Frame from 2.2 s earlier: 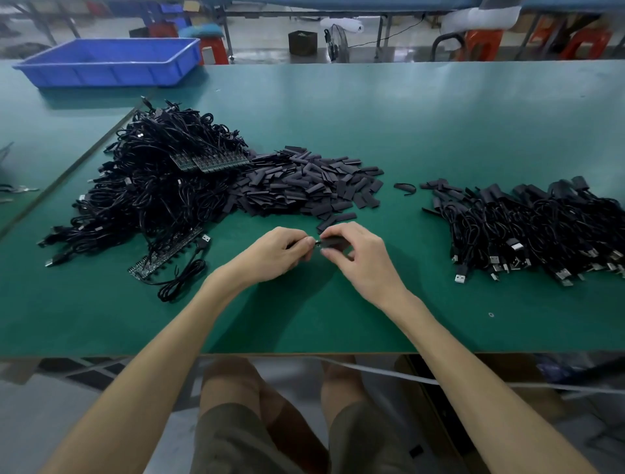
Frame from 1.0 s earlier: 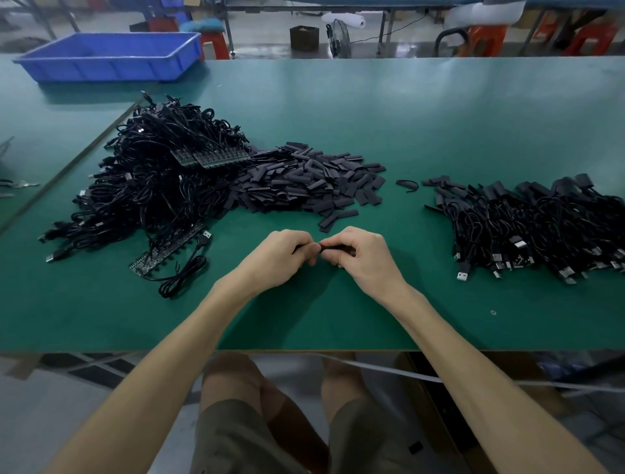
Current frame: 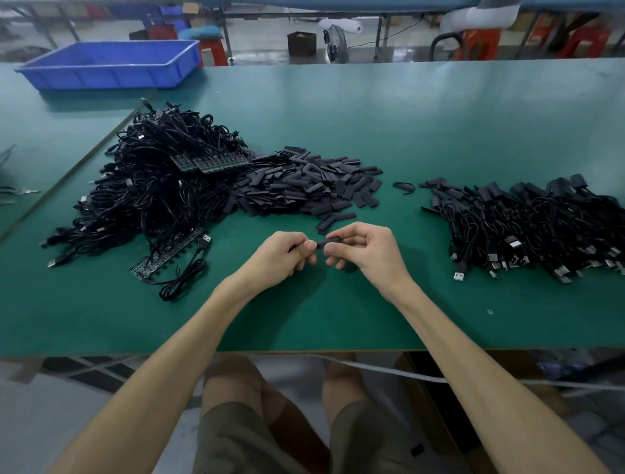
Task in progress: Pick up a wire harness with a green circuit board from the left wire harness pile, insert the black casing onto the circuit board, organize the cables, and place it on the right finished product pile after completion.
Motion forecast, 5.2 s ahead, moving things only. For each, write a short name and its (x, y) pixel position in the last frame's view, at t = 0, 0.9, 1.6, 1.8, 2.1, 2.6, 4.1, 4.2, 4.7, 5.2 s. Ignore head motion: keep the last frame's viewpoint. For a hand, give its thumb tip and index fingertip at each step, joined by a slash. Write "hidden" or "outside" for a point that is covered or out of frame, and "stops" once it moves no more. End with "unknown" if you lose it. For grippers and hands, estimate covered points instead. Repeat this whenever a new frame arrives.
black USB cable with small circuit board: (301, 247) (282, 262) (445, 246) (442, 249) (462, 250) (460, 250) hidden hidden hidden hidden
flat black casing sleeve: (332, 241) (334, 229) (419, 205) (418, 204) hidden hidden hidden hidden hidden hidden
green circuit board panel with cables: (167, 253) (167, 253) (167, 253) (167, 253) (167, 253) (167, 253) (248, 246) (253, 245) (284, 233) (291, 229)
black USB cable with small circuit board: (186, 277) (186, 277) (186, 277) (186, 277) (186, 277) (186, 277) (253, 251) (256, 248) (291, 243) (315, 244)
left hand: (312, 242)/(311, 262) (303, 243)/(300, 245) (434, 227)/(421, 232) (414, 227)/(423, 231) (430, 243)/(446, 237) (402, 214)/(422, 206) (251, 257)/(259, 268) (265, 257)/(262, 262) (306, 251)/(297, 259) (300, 240)/(286, 219)
right hand: (326, 249)/(331, 241) (354, 220)/(343, 222) (335, 246)/(334, 239) (337, 258)/(332, 241) unknown

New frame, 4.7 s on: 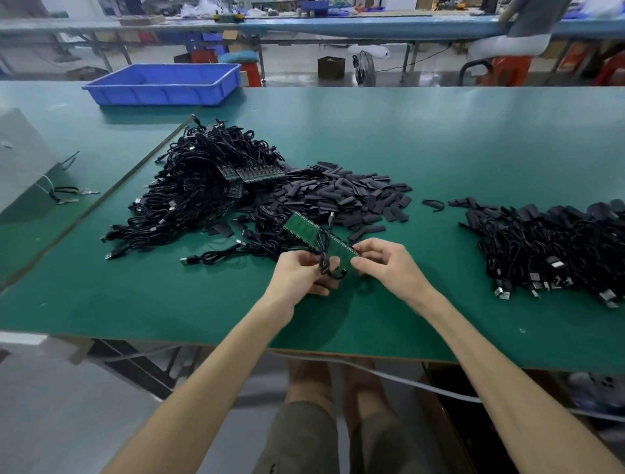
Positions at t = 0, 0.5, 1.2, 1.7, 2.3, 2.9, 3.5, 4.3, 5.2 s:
green circuit board panel with cables: (320, 240) (328, 237) (323, 242) (319, 244) (261, 239) (246, 247) stops
black USB cable with small circuit board: (325, 250) (348, 253) (361, 292) (361, 290) (364, 288) (361, 285) (320, 293) stops
left hand: (339, 259)/(330, 266) (334, 248)/(322, 228) (351, 247)/(347, 240) (352, 243)/(346, 239) (294, 248)/(291, 238) (359, 248)/(362, 256) (333, 238)/(340, 247) (337, 245)/(342, 245) (337, 245)/(348, 242)
right hand: (351, 261)/(351, 252) (357, 260)/(353, 247) (354, 257)/(356, 250) (356, 256)/(363, 254) (363, 246)/(363, 244) (371, 240)/(371, 238) (357, 256)/(354, 237) (365, 251)/(365, 243) (374, 245)/(364, 236)

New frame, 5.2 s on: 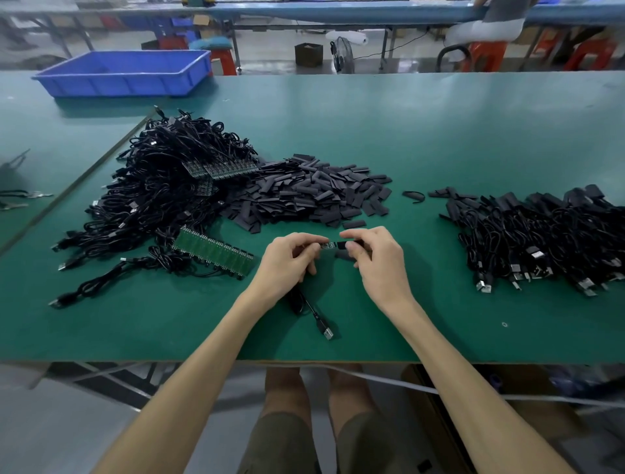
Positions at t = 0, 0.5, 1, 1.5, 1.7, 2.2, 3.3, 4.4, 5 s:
left hand: (313, 245)/(325, 241) (315, 244)/(327, 241) (317, 245)/(330, 240) (315, 245)/(328, 241) (314, 244)/(326, 241) (320, 248)/(331, 243) (323, 251)/(316, 251) (324, 249)/(322, 247) (322, 255)/(323, 250)
right hand: (353, 243)/(342, 233) (345, 249)/(345, 240) (344, 248)/(341, 241) (347, 252)/(343, 240) (351, 248)/(347, 238) (349, 250)/(346, 239) (335, 260)/(330, 248) (338, 254)/(336, 245) (333, 262)/(330, 250)

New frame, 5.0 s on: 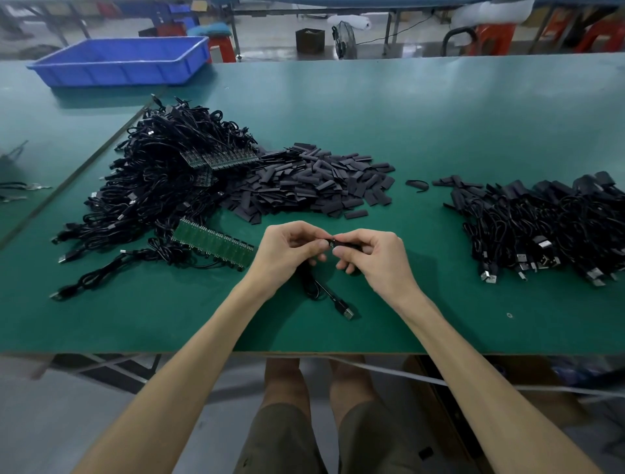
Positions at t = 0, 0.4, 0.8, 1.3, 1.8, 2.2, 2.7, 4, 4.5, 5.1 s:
black USB cable with small circuit board: (311, 283) (310, 286) (308, 287) (306, 287) (303, 289) (305, 291) (304, 293) (301, 290) stops
flat black casing sleeve: (346, 245) (344, 249) (338, 246) (339, 245) (338, 248) (337, 243) (337, 246) (335, 247) stops
left hand: (325, 246)/(326, 241) (328, 249)/(328, 245) (329, 245)/(329, 245) (327, 241)/(330, 244) (327, 245)/(328, 247) (330, 243)/(331, 245) (330, 248)/(330, 248) (332, 246)/(326, 246) (325, 247)/(323, 248) (327, 252)/(322, 253)
right hand: (337, 253)/(333, 241) (335, 255)/(333, 245) (336, 248)/(332, 248) (343, 236)/(344, 248) (340, 241)/(341, 252) (338, 240)/(340, 245) (340, 246)/(340, 247) (337, 245)/(331, 256) (334, 248)/(330, 255) (331, 250)/(328, 257)

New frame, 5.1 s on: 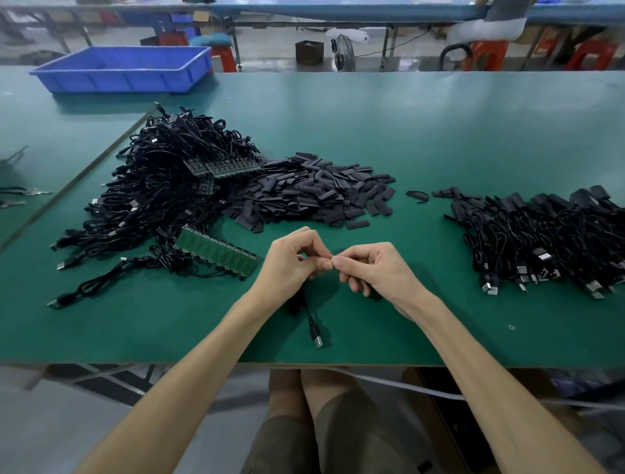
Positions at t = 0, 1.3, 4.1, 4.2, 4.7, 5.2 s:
green circuit board panel with cables: (216, 251) (216, 251) (216, 251) (216, 251) (227, 250) (297, 250)
black USB cable with small circuit board: (298, 302) (287, 304) (460, 255) stops
flat black casing sleeve: (334, 261) (338, 251) (424, 217) stops
left hand: (328, 262)/(324, 263) (329, 256)/(323, 255) (394, 214)/(415, 212) (352, 213)/(368, 208) (250, 265)/(249, 256) (322, 257)/(317, 252)
right hand: (333, 260)/(330, 267) (346, 246)/(344, 254) (341, 256)/(341, 252) (338, 252)/(341, 246) (331, 255)/(331, 252) (328, 264)/(333, 258)

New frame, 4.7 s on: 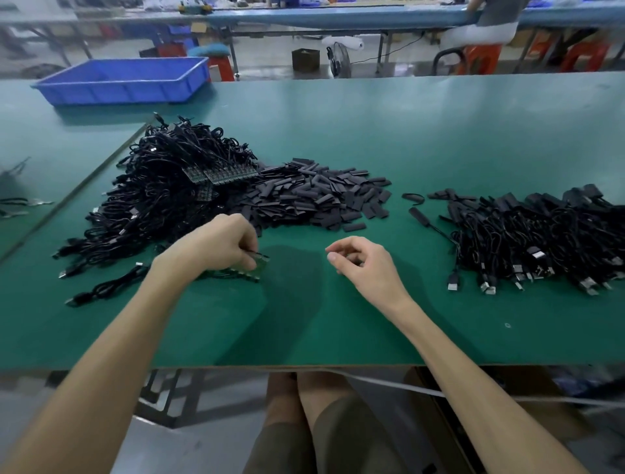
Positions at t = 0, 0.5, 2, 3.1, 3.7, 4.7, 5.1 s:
green circuit board panel with cables: (227, 253) (296, 252) (240, 225) (235, 246) stops
black USB cable with small circuit board: hidden hidden (304, 255) (311, 252) (318, 248) stops
left hand: (249, 268)/(249, 259) (321, 258)/(316, 254) (250, 229)/(261, 222) (317, 252)/(311, 270) (318, 247)/(323, 236) (317, 251)/(322, 244) (314, 255)/(324, 245)
right hand: (330, 257)/(330, 254) (327, 266)/(331, 259) (342, 248)/(339, 253) (336, 259)/(336, 256) (347, 247)/(343, 239) stops

